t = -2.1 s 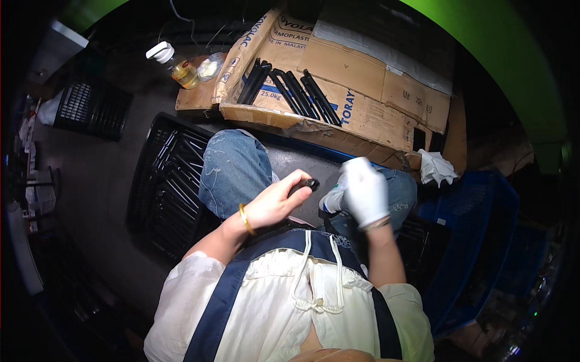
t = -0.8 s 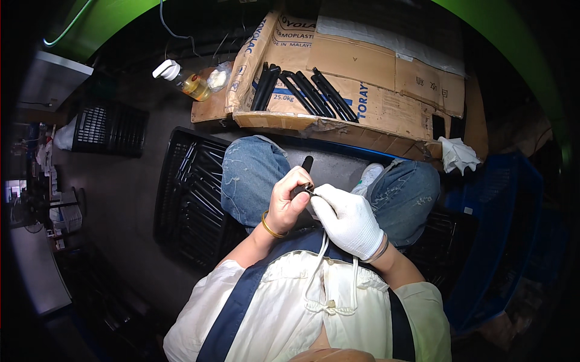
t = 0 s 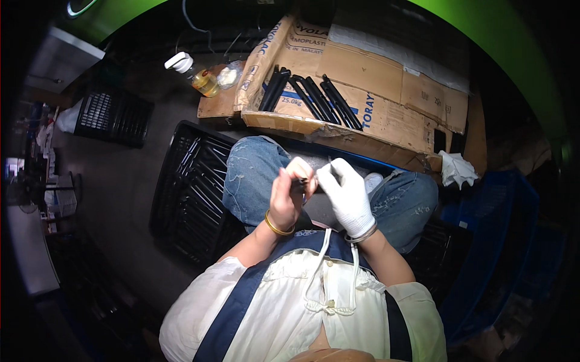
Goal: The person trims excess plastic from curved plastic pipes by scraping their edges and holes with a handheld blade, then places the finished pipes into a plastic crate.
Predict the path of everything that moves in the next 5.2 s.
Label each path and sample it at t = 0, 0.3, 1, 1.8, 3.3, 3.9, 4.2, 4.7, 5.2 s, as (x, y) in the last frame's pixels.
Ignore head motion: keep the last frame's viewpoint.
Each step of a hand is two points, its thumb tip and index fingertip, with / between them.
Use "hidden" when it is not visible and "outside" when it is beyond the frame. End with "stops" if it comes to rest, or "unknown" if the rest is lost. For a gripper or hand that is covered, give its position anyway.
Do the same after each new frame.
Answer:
black curved plastic pipe: (300, 184) (288, 182) (319, 148) (266, 89) hidden hidden hidden hidden hidden
black curved plastic pipe: hidden hidden hidden hidden (325, 103) (331, 135) (338, 178) (369, 170) (360, 153)
left hand: (281, 168)/(304, 184) (263, 133)/(277, 148) (313, 157)/(326, 151) (257, 89)/(257, 84) (323, 105)/(327, 101) (333, 129)/(345, 139) (334, 161)/(352, 181) (350, 204)/(361, 195) (348, 195)/(345, 172)
right hand: (319, 177)/(320, 180) (312, 220)/(319, 215) (345, 210)/(345, 207) (356, 189)/(353, 180) (371, 199)/(366, 194) (367, 148)/(371, 132) (360, 146)/(367, 127) (394, 132)/(392, 126) (365, 149)/(367, 143)

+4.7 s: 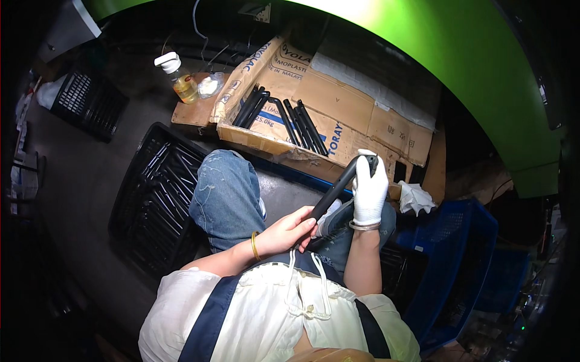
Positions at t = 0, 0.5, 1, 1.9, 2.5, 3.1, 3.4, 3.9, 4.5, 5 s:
black curved plastic pipe: (333, 193) (327, 177) (308, 167) (316, 170) (315, 173) (314, 174) (311, 173) (328, 174) (318, 171) (325, 174)
small metal scraping blade: hidden hidden (308, 207) (305, 210) (305, 209) (303, 210) (304, 207) (329, 186) (312, 209) (299, 209)
left hand: (315, 222)/(324, 215) (312, 214)/(310, 193) (298, 204)/(301, 179) (300, 211)/(301, 182) (299, 209)/(300, 181) (298, 209)/(299, 182) (299, 209)/(300, 185) (307, 209)/(310, 211) (289, 193)/(303, 182) (286, 191)/(304, 186)
right hand: (360, 160)/(359, 155) (332, 174)/(334, 169) (312, 212)/(310, 214) (308, 215)/(307, 217) (305, 213)/(309, 217) (302, 215)/(307, 220) (304, 213)/(307, 212) (314, 192)/(321, 196) (317, 215)/(313, 213) (302, 214)/(304, 215)

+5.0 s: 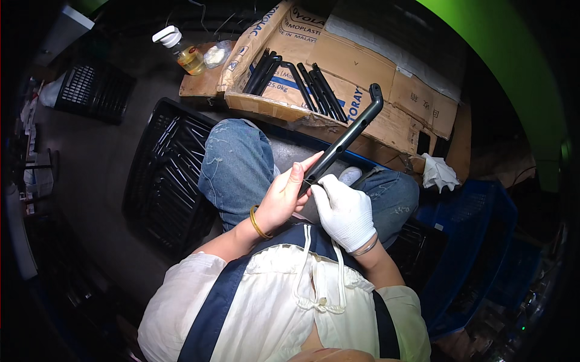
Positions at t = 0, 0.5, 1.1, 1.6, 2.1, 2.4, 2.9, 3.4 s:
black curved plastic pipe: (343, 143) (345, 146) (330, 141) (329, 138) stops
small metal scraping blade: (314, 182) (311, 184) (321, 182) (305, 185) stops
right hand: (317, 188)/(320, 189) (314, 190)/(324, 193) (328, 186)/(325, 187) (310, 191)/(313, 190) (306, 191)/(311, 189) stops

